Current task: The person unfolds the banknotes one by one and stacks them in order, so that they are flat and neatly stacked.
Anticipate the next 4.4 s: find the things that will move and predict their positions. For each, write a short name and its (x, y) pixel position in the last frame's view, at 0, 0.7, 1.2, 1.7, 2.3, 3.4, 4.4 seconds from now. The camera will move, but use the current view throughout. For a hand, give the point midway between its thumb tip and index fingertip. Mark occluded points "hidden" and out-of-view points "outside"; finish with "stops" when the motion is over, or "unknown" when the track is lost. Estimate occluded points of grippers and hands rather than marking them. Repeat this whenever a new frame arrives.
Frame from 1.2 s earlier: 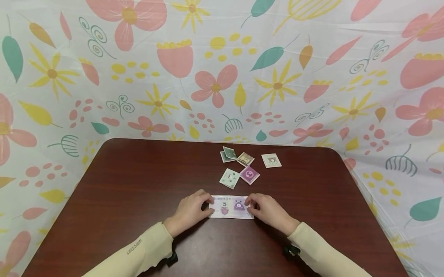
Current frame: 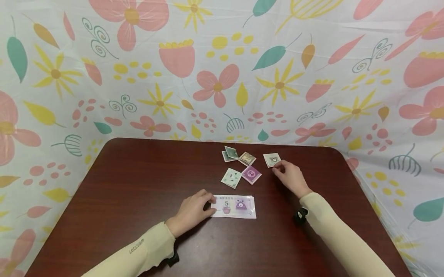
pale green banknote: (231, 178) (231, 178) (231, 178) (231, 178) (232, 179) (242, 184) (240, 209)
left hand: (223, 207) (223, 206) (223, 207) (223, 207) (223, 207) (223, 206) (235, 201)
right hand: (281, 169) (281, 162) (269, 165) (247, 175) (246, 175) (258, 180) (250, 198)

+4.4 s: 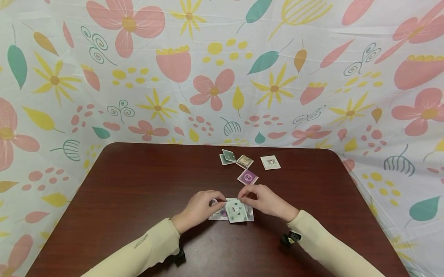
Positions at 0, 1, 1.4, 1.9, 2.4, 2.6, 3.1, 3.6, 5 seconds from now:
pale green banknote: (237, 211) (231, 205) (230, 198) (228, 194) (229, 194) (230, 194) (231, 197) (230, 205) (232, 199)
left hand: (233, 203) (228, 204) (226, 201) (225, 199) (227, 199) (228, 201) (226, 196) (228, 195) (219, 199)
right hand: (247, 200) (246, 194) (248, 193) (247, 190) (246, 192) (246, 191) (246, 192) (246, 199) (257, 199)

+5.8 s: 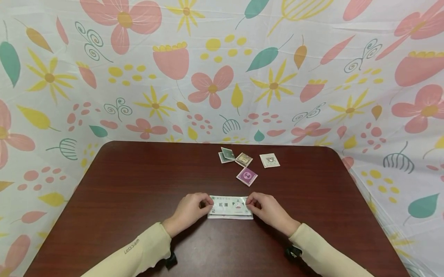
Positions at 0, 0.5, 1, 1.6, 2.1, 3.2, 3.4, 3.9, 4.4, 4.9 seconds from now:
cream banknote: (269, 160) (269, 160) (269, 160) (269, 160) (269, 160) (269, 160) (269, 159) (270, 161) (265, 168) (252, 182)
right hand: (255, 205) (254, 207) (254, 206) (254, 206) (261, 189) (282, 165) (283, 164) (286, 162) (283, 165) (269, 177)

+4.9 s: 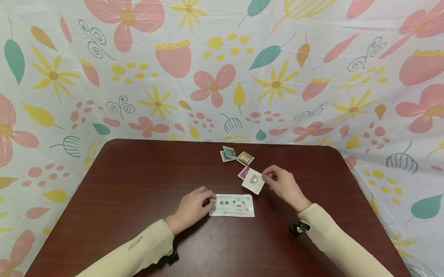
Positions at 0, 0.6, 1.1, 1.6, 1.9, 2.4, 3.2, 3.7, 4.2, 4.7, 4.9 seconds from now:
cream banknote: (254, 181) (240, 197) (236, 205) (234, 198) (229, 186) (229, 185) (228, 186) (230, 192) (234, 195) (233, 191) (232, 190)
left hand: (223, 201) (230, 197) (235, 198) (232, 196) (228, 189) (228, 190) (227, 190) (225, 185) (229, 184) (224, 186) (220, 185)
right hand: (271, 176) (254, 187) (242, 192) (240, 187) (244, 181) (244, 183) (244, 186) (246, 191) (250, 194) (256, 191) (259, 185)

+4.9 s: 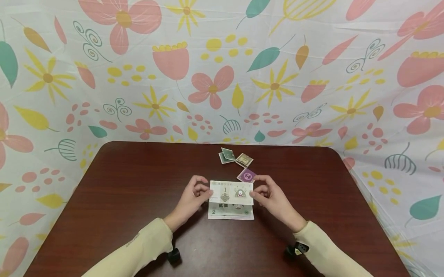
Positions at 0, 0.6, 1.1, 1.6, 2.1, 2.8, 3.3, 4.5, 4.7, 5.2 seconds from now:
cream banknote: (231, 192) (230, 200) (231, 205) stops
dark purple banknote: (247, 176) (247, 176) (247, 176) (247, 176) (247, 176) (247, 176) (248, 178) (248, 181) (247, 179) (243, 184)
left hand: (219, 188) (221, 199) (221, 205) (221, 206) (219, 207) (219, 208) (219, 208) (219, 208) (219, 208) (218, 204)
right hand: (258, 187) (255, 199) (254, 205) (254, 207) (252, 208) (254, 200) (261, 178) (263, 174) (264, 174) (258, 179)

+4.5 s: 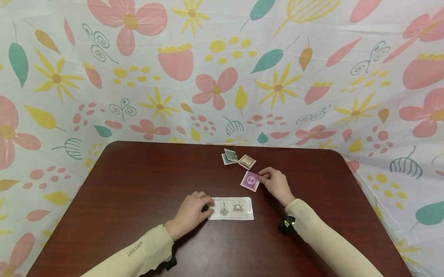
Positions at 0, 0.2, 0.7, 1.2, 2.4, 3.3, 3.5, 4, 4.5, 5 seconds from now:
dark purple banknote: (250, 182) (250, 180) (245, 185) (237, 197) (230, 192) (229, 190) (229, 190) (231, 192) stops
left hand: (222, 209) (221, 209) (220, 205) (231, 190) (228, 193) (229, 183) (231, 184) (229, 185) (224, 186) (223, 190)
right hand: (266, 176) (266, 175) (260, 180) (249, 188) (246, 181) (244, 184) (245, 185) (247, 184) (253, 184) (254, 187)

